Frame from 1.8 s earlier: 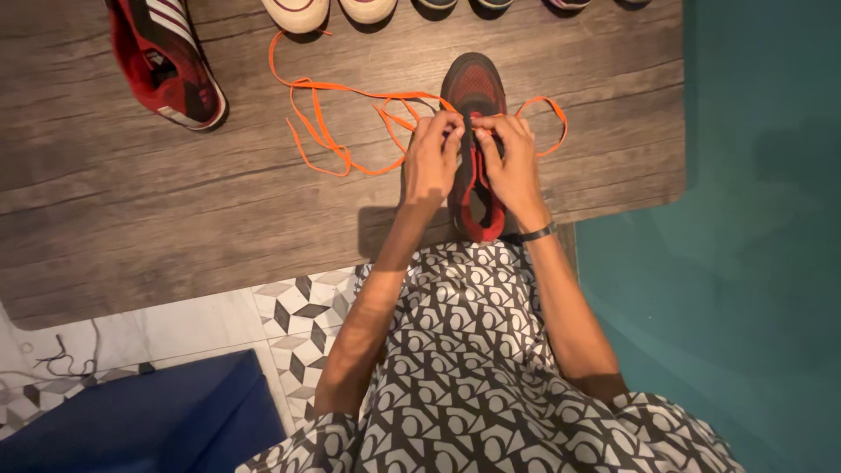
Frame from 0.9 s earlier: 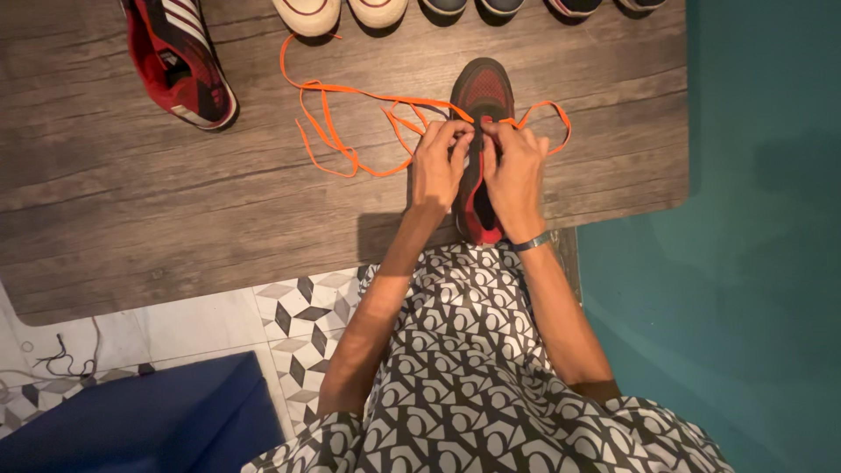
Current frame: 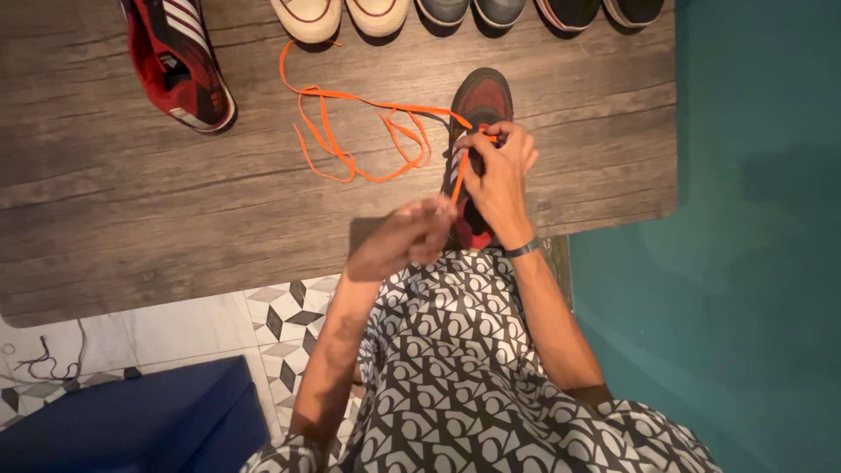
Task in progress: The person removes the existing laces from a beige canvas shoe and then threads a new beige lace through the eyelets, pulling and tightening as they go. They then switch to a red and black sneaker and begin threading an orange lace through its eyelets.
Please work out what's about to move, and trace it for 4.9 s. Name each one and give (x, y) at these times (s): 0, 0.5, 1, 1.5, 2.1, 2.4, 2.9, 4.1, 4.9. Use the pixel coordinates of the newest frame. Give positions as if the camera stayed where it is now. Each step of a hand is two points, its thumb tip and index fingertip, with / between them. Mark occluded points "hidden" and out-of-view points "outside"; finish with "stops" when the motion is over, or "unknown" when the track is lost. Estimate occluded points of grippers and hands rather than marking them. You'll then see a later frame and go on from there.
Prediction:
orange shoelace: (467, 126) (458, 140) (435, 121) (443, 155) (452, 141) (466, 133) (474, 127) (478, 129) (486, 124)
left hand: (437, 208)/(442, 215) (290, 242)/(267, 221) (407, 137)/(415, 131) (434, 31)/(443, 44) (473, 189)/(462, 183) (478, 167)/(467, 143) (455, 141)/(467, 127) (491, 138)/(489, 130) (493, 137)/(488, 134)
right hand: (460, 160)/(460, 143) (466, 150)/(512, 119) (440, 128)/(446, 107) (434, 219)/(433, 204) (484, 151)/(478, 160) (482, 162)/(478, 164) (485, 164)/(506, 140) (514, 146)/(509, 134) (507, 136)/(504, 134)

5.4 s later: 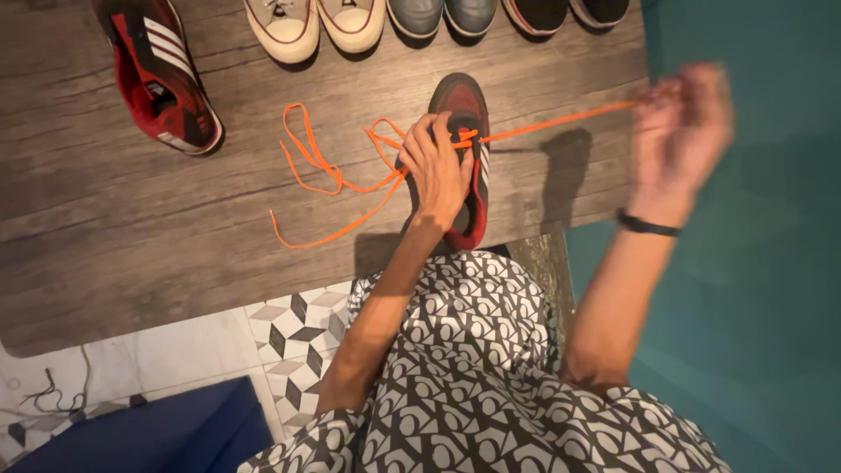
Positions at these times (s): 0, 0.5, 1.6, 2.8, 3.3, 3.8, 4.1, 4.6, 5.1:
orange shoelace: (473, 138) hidden (465, 133) (458, 141) (446, 147) (425, 162) (422, 133) (445, 155) (465, 139)
left hand: (470, 153)/(447, 114) (471, 151)/(439, 122) (447, 162)/(446, 138) (393, 131)/(399, 137) (337, 214)/(330, 192) (347, 217)/(346, 211) (394, 176)/(403, 162) (454, 77)/(465, 87) (461, 112)/(458, 113)

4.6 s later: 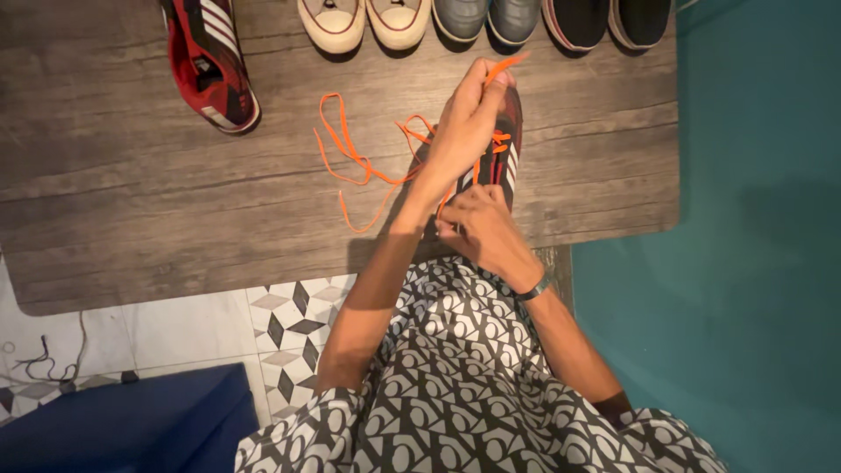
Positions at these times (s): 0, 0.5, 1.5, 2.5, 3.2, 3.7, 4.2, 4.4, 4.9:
red and black sneaker: (491, 158) (496, 154) (507, 150) (506, 149) (501, 157) (494, 157) (500, 147) (504, 148) (506, 150)
orange shoelace: (481, 147) (502, 134) (513, 135) (509, 129) (510, 142) (513, 141) (504, 129) stops
left hand: (502, 71)/(510, 83) (502, 107)/(498, 107) (523, 152)/(515, 146) (511, 136)/(507, 143) (505, 162)/(484, 126) (504, 168)/(477, 135) (499, 173)/(491, 147) (486, 164)/(488, 144) (479, 160)/(487, 143)
right hand: (439, 231)/(441, 223) (494, 179)/(515, 158) (536, 166)/(534, 146) (524, 148)/(524, 148) (669, 131)/(670, 127) (828, 84)/(817, 95) (512, 148)/(512, 142) (506, 155)/(507, 150) (504, 156)/(515, 137)

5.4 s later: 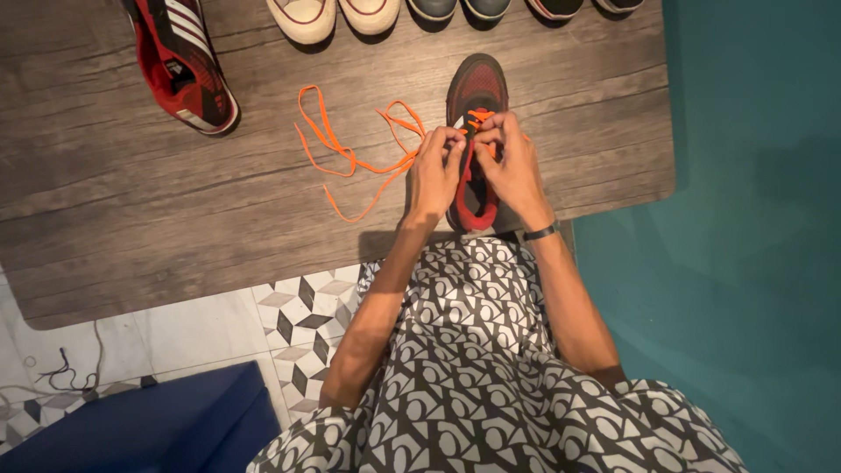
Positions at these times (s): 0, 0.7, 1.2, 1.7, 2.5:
orange shoelace: (478, 121) (468, 129) (439, 145) (439, 146) (460, 140)
left hand: (459, 144)/(458, 141) (417, 187)/(419, 176) (382, 218)/(390, 219) (371, 189)/(370, 187) (445, 75)/(447, 62)
right hand: (477, 142)/(489, 122) (458, 158)/(505, 107) (447, 142)/(460, 117) (455, 114)/(462, 121) (438, 225)/(434, 214)

